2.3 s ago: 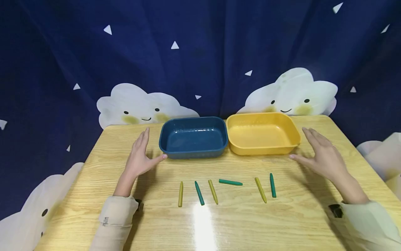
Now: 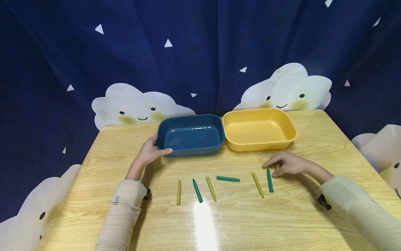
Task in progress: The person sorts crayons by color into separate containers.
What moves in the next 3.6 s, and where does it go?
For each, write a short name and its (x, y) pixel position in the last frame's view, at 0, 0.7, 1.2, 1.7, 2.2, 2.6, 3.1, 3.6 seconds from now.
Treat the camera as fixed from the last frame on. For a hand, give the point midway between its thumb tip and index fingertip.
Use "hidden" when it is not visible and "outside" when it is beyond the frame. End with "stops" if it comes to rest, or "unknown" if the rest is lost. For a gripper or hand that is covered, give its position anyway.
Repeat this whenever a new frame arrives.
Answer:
green crayon: (270, 181) (268, 180) (268, 173) (262, 159) (256, 143) (246, 130) (231, 117) (219, 111)
right hand: (269, 171) (274, 174) (276, 165) (272, 152) (266, 137) (258, 124) (241, 110) (229, 104)

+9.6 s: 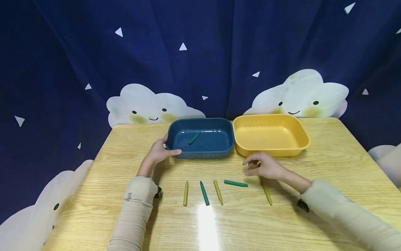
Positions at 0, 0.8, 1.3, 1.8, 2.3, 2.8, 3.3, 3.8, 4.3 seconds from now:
green crayon: (236, 183) (236, 183) (235, 183) (234, 180) (235, 173) (233, 162) (229, 148) (224, 133) (220, 120)
right hand: (245, 169) (246, 183) (246, 183) (244, 175) (244, 167) (243, 156) (239, 142) (235, 126) (230, 112)

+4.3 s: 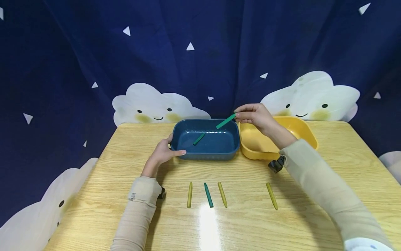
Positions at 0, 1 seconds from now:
green crayon: (226, 121) (212, 109)
right hand: (236, 114) (220, 101)

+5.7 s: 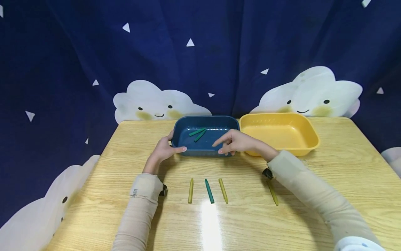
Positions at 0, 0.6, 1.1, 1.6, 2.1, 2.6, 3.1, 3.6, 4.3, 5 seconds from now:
green crayon: (209, 191) (209, 191) (209, 191) (209, 191) (209, 192) (206, 193) (203, 185) (203, 170) (208, 146) (209, 126)
right hand: (217, 149) (213, 168) (209, 179) (208, 183) (212, 184) (211, 182) (210, 175) (210, 161) (215, 136) (217, 118)

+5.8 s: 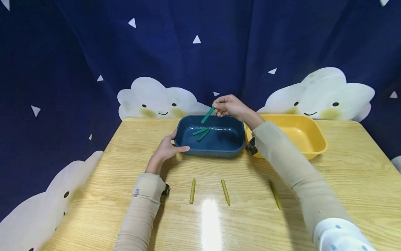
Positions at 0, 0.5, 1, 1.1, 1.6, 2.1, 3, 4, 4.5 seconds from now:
green crayon: (207, 115) (201, 113) (197, 114) (197, 114) (194, 130) (199, 135) stops
right hand: (215, 107) (208, 104) (205, 107) (204, 108) (202, 124) (204, 125) (207, 115) (264, 126) (297, 135)

